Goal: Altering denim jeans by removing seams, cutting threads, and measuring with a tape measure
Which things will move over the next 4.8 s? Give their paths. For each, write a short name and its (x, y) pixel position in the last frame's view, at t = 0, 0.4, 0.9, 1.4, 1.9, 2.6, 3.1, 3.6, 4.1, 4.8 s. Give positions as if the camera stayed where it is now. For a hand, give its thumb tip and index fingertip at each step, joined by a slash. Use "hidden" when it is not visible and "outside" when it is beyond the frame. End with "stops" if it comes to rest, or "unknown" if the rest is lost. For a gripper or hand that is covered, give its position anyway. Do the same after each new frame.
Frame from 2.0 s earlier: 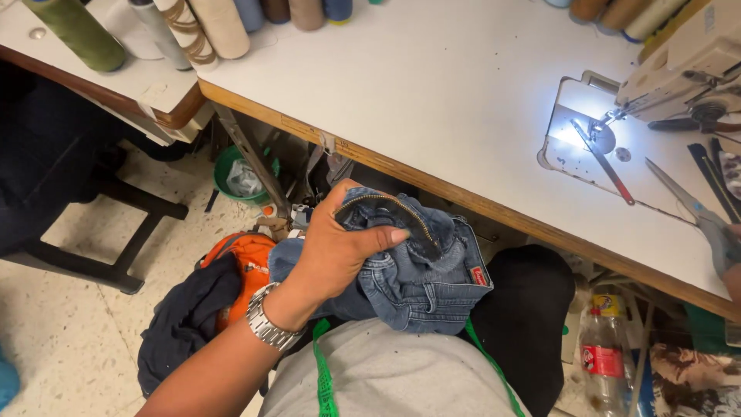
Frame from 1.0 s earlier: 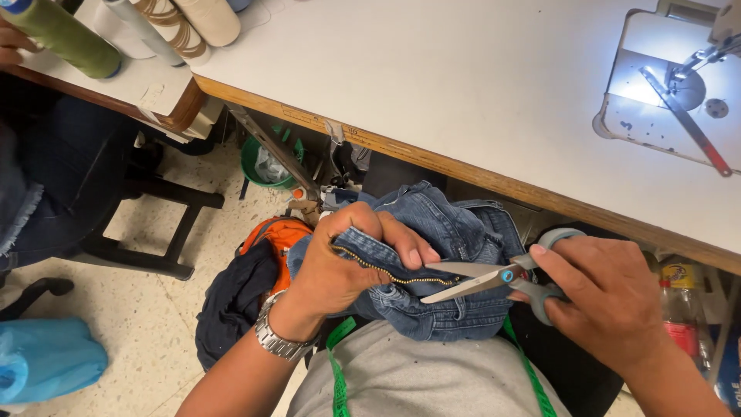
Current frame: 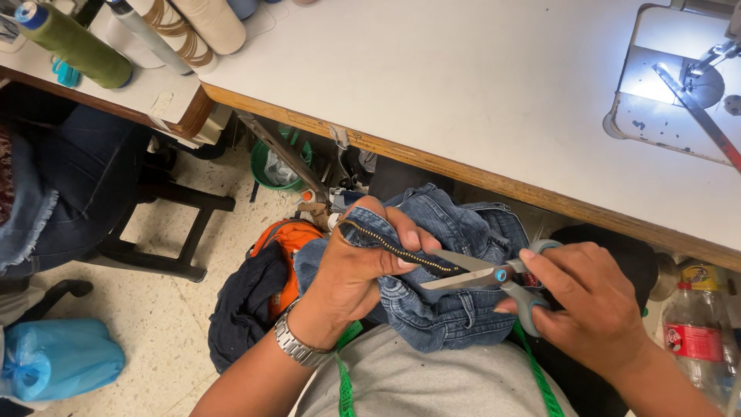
light blue denim jeans: (438, 261) (436, 262) (437, 263) (437, 268) (425, 273) (406, 280) (397, 284) (395, 281) (393, 283) (387, 287)
gray and blue scissors: (500, 275) (494, 276) (497, 278) (504, 279) (499, 282) (497, 289) (493, 305) (487, 300) (488, 305) (490, 308)
left hand: (414, 262)/(390, 240) (414, 266)/(396, 241) (414, 262)/(391, 237) (421, 260)/(395, 238) (419, 269)/(388, 245) (417, 281)/(402, 248) (392, 317)/(352, 305) (394, 316)/(358, 294) (402, 315)/(383, 287) (407, 318)/(395, 295)
right hand: (498, 307)/(525, 256) (513, 293)/(524, 258) (545, 283)/(531, 260) (551, 290)/(535, 267) (520, 302)/(527, 270) (483, 324)/(520, 281) (495, 316)/(518, 286) (502, 312)/(512, 284) (477, 338)/(508, 289) (504, 316)/(520, 292)

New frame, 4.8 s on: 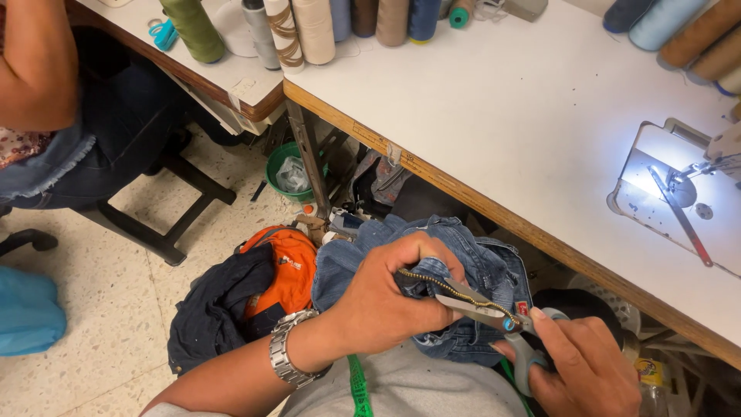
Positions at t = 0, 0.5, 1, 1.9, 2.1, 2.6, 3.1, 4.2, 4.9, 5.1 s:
light blue denim jeans: (446, 276) (437, 276) (431, 279) (425, 282) (428, 281) (414, 292) (420, 281) (434, 272) stops
gray and blue scissors: (508, 323) (509, 328) (509, 346) (508, 367) (498, 361) (520, 329) (464, 224) (568, 311) (572, 301) (612, 305)
left hand: (454, 306)/(455, 281) (439, 323)/(426, 288) (437, 350)/(433, 306) (444, 367)/(466, 349) (440, 358)/(445, 356) (403, 402)/(400, 383) (492, 380)/(471, 381) (539, 352)/(522, 324) (543, 369)/(527, 357) (549, 351)/(537, 337)
right hand: (519, 332)/(537, 313) (554, 333)/(541, 314) (565, 346)/(540, 328) (498, 352)/(541, 340) (493, 347)/(533, 336) (559, 343)/(556, 316) (441, 287)/(444, 241) (556, 348)/(582, 307) (549, 374)/(560, 315) (570, 365)/(606, 309)

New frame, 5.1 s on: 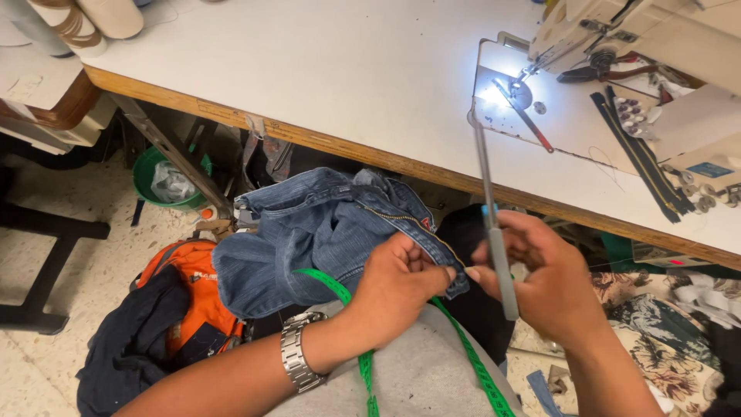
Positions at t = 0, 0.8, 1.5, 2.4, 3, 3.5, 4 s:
light blue denim jeans: (330, 237) (330, 241) (317, 241) (314, 253) (315, 250) (324, 252) (309, 254)
gray and blue scissors: (491, 214) (513, 291) (517, 284) (519, 282) (522, 272) (595, 199) (580, 156)
left hand: (453, 273)/(441, 264) (463, 264)/(435, 258) (469, 271)/(449, 261) (462, 293)/(457, 284) (461, 302)/(457, 295) (241, 282)/(256, 253) (183, 265)/(198, 238)
right hand: (472, 278)/(488, 220) (511, 341)/(527, 282) (526, 334)/(533, 279) (535, 339)/(538, 274) (533, 334)/(538, 274) (602, 248)/(616, 220) (571, 200)/(560, 190)

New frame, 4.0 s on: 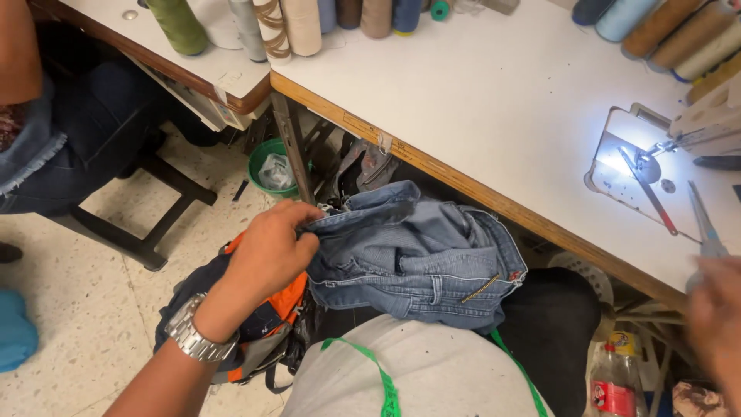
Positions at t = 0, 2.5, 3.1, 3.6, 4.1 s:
light blue denim jeans: (405, 257) (573, 164) (488, 161) (488, 169) (495, 161)
left hand: (305, 235)/(318, 217) outside (425, 130)/(454, 92) (493, 81)/(487, 48) (518, 53)/(501, 48)
right hand: (686, 281)/(674, 268) outside (527, 195)/(537, 150) (552, 140)/(558, 115) (568, 25)/(580, 27)

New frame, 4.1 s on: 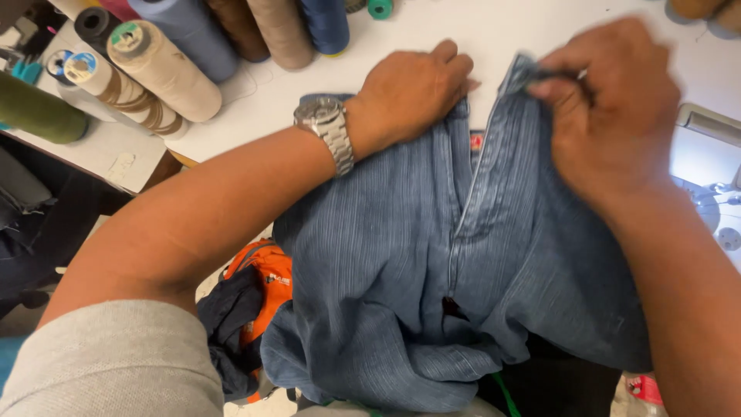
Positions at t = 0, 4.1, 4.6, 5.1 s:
light blue denim jeans: (452, 249) (297, 140) stops
dark navy jeans: hidden outside (388, 410) outside
left hand: (477, 85)/(455, 76) outside unknown
right hand: (533, 66)/(551, 69) (327, 402)/(320, 329) unknown

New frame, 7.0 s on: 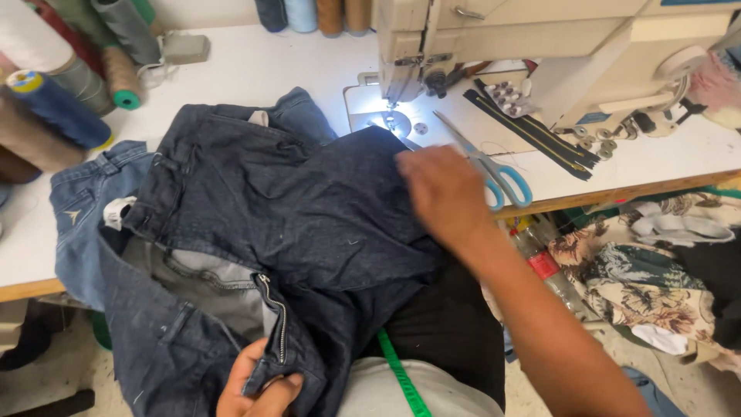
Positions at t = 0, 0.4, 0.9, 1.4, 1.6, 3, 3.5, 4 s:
dark navy jeans: (272, 237) (267, 265) (232, 298) (205, 312) (205, 312) (223, 206) (246, 220) (266, 232)
thin metal blade with red handle: hidden hidden (466, 245) (372, 240) hidden hidden hidden (283, 103)
left hand: (299, 378)/(285, 342) (268, 364)/(277, 365) (280, 382)/(273, 382) (236, 371)/(245, 355) (116, 197)/(139, 196) (176, 86)/(173, 85) unknown
right hand: (409, 166)/(399, 161) (424, 165)/(409, 144) (459, 275)/(446, 258) (337, 248)/(328, 217) (262, 111)/(249, 104) (254, 156)/(264, 167) unknown

